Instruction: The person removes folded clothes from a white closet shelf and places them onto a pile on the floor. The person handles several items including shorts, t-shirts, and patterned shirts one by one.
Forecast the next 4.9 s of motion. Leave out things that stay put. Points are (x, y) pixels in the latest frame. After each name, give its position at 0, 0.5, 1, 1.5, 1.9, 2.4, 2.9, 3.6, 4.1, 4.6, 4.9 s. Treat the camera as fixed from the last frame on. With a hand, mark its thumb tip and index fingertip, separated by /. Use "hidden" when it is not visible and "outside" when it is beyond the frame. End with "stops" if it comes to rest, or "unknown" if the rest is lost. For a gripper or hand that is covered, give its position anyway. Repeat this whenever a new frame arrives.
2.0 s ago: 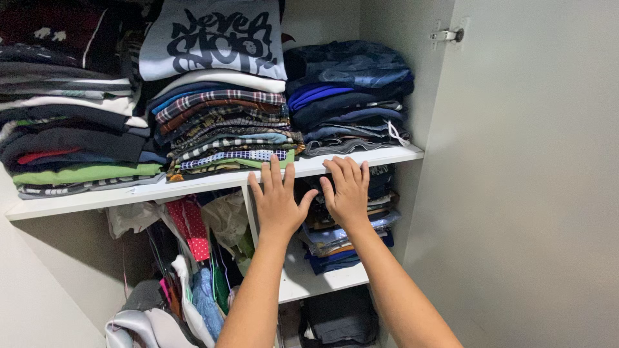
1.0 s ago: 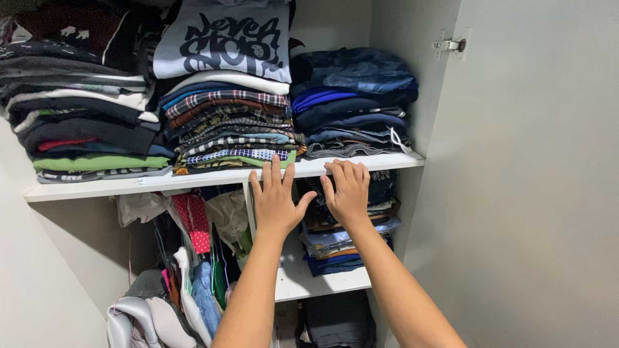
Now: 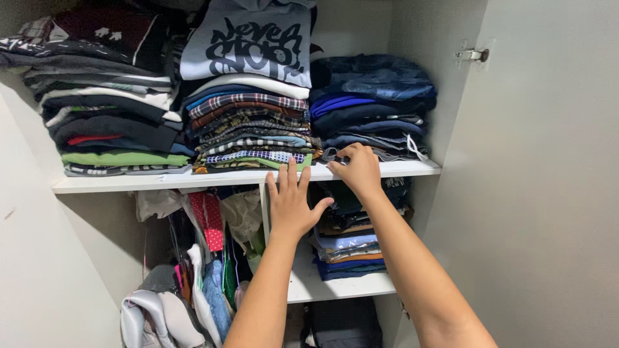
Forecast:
bundle of folded blue camouflage and royal blue shorts: (372, 89) (372, 89) (372, 89) (372, 89) (372, 89) (372, 89) (387, 95) (407, 92) (407, 92) (416, 100) (414, 102)
stack of folded dark shorts with white lettering: (373, 139) (377, 141) (374, 140) (372, 144) (371, 142) (369, 139) (380, 164) (454, 172) stops
left hand: (331, 200)/(305, 166) (334, 201)/(308, 167) (334, 204)/(307, 168) (336, 208)/(305, 167) (333, 208)/(305, 167) (337, 205)/(307, 161) (337, 209)/(307, 172) (347, 168)/(317, 140) (375, 161)/(342, 126) (373, 166)/(350, 145) (364, 156)/(348, 144)
right hand: (329, 166)/(339, 156) (329, 165)/(331, 157) (331, 155)/(333, 155) (335, 157)/(339, 159) (326, 164)/(333, 162) (335, 151)/(345, 158) (343, 180)/(354, 185) (379, 157)/(383, 144) (371, 144)/(384, 87) (378, 127)/(371, 89) (381, 114)/(375, 99)

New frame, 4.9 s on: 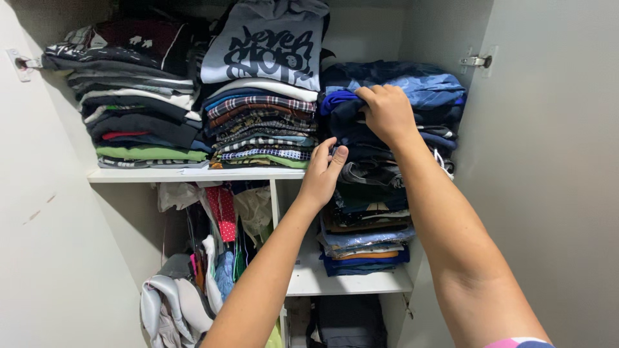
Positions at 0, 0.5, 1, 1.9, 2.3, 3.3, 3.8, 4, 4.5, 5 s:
bundle of folded blue camouflage and royal blue shorts: (392, 96) (391, 90) (382, 95) (384, 97) (383, 106) (380, 102) (373, 106) (372, 100) (381, 101) (376, 102)
left hand: (342, 149)/(334, 139) (323, 150)/(332, 148) (298, 127)/(314, 137) (303, 108)/(324, 118) (299, 136)/(306, 135) (305, 134)/(318, 139) (321, 102)/(325, 118) (328, 89)/(329, 111) (300, 71)/(324, 100) (329, 84)/(323, 98)
right hand: (366, 108)/(358, 94) (373, 101)/(365, 90) (357, 121)/(349, 101) (358, 128)/(359, 84) (358, 132)/(357, 94) (353, 129)/(349, 93) (406, 101)/(425, 91) (391, 113)/(422, 85) (342, 121)/(356, 111) (407, 111)/(419, 97)

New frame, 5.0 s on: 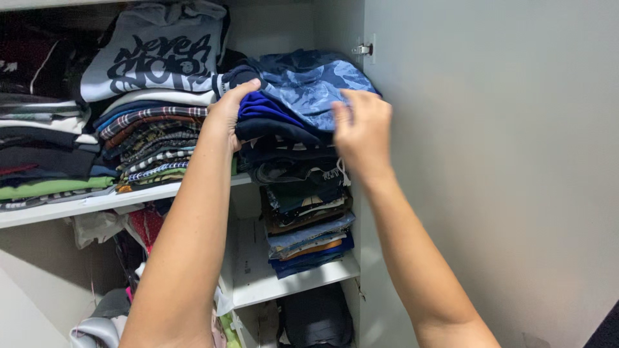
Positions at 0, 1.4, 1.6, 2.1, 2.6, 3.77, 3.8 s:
bundle of folded blue camouflage and royal blue shorts: (302, 99) (292, 103) (276, 103) (242, 131) (199, 224) hidden hidden
left hand: (256, 82)/(253, 98) (270, 121)/(239, 96) (260, 132)/(224, 92) (228, 184)/(184, 130) (188, 287)/(78, 223) unknown
right hand: (334, 106)/(344, 92) (334, 82)/(339, 70) (309, 109)/(316, 88) (288, 172)/(296, 146) (269, 268)/(286, 240) unknown

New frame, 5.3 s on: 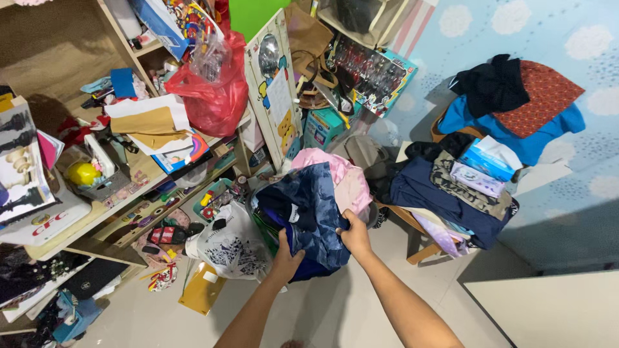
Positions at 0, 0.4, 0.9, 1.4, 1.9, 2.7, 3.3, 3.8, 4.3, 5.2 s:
bundle of folded blue camouflage and royal blue shorts: (305, 220) (298, 208) (298, 198) (295, 215) (295, 215) (295, 215) hidden hidden hidden hidden
left hand: (304, 250)/(286, 226) (297, 233)/(279, 213) (292, 222)/(278, 204) (300, 231)/(287, 212) (333, 219)/(321, 197) (487, 266)/(492, 231) outside outside outside unknown
right hand: (336, 230)/(344, 219) (325, 211)/(333, 203) (321, 200)/(328, 192) (332, 203)/(335, 190) (349, 210)/(352, 196) (514, 271)/(534, 252) outside outside unknown

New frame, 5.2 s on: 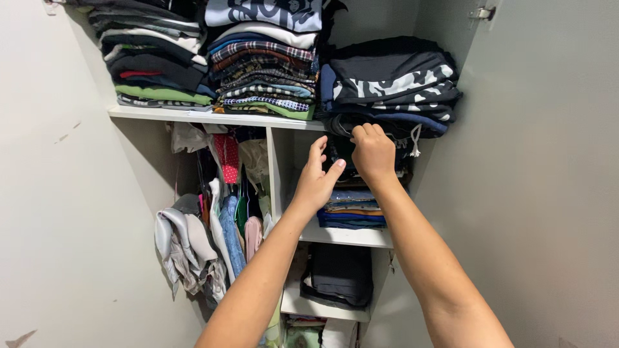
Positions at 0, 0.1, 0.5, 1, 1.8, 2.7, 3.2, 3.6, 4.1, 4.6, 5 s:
stack of folded dark shorts with white lettering: (389, 87) (388, 88) (389, 97) (382, 87) (378, 85) (371, 91) (369, 88) (367, 94) (368, 102) (370, 108) (364, 116)
left hand: (342, 162)/(325, 138) (343, 158)/(324, 136) (350, 146)/(338, 125) (341, 141)/(342, 139) (325, 140)/(328, 138) (327, 84)/(289, 114) (323, 86)/(286, 111) (315, 86)/(324, 99) (318, 86)/(323, 104) (326, 108)/(319, 112) (318, 99)/(323, 111)
right hand: (355, 137)/(357, 139) (355, 137)/(358, 140) (361, 145)/(361, 143) (365, 141)/(362, 134) (358, 136)/(356, 130) (421, 84)/(412, 103) (409, 98)/(404, 100) (444, 82)/(415, 98) (432, 64)/(407, 92) (426, 98)/(413, 106) (425, 99)/(407, 116)

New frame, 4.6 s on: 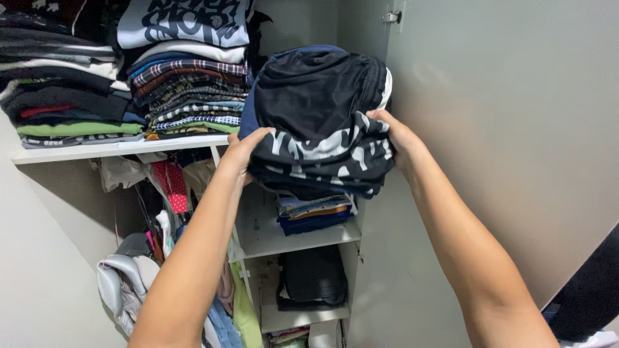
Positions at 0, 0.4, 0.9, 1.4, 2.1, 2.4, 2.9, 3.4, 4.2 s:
stack of folded dark shorts with white lettering: (319, 121) (314, 129) (310, 136) (294, 165) outside outside hidden hidden hidden
left hand: (271, 127)/(265, 130) (262, 119)/(270, 128) (259, 135)/(253, 124) (234, 172)/(223, 152) outside unknown
right hand: (371, 111)/(360, 119) (371, 111)/(356, 128) (361, 132)/(358, 127) (353, 170)/(347, 148) outside/(271, 311) outside unknown

